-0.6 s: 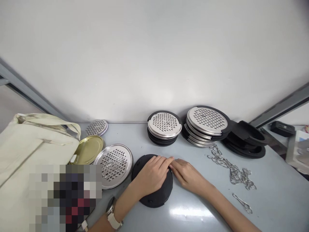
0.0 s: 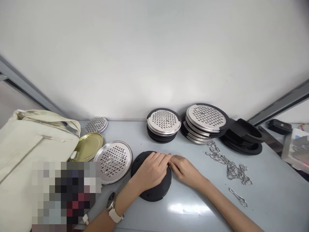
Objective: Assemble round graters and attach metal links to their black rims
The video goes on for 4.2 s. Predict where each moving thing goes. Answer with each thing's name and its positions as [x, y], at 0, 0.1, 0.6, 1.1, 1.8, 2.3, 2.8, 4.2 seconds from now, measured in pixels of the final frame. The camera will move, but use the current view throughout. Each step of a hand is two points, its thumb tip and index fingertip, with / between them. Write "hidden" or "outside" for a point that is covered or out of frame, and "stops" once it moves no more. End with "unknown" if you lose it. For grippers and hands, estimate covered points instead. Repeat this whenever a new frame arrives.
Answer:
left hand: [166, 166]/[173, 156] [167, 166]/[172, 156] [167, 166]/[172, 155] [167, 165]/[172, 155] [166, 166]/[173, 157] [165, 167]/[171, 153] [165, 166]/[172, 155] [166, 166]/[168, 162]

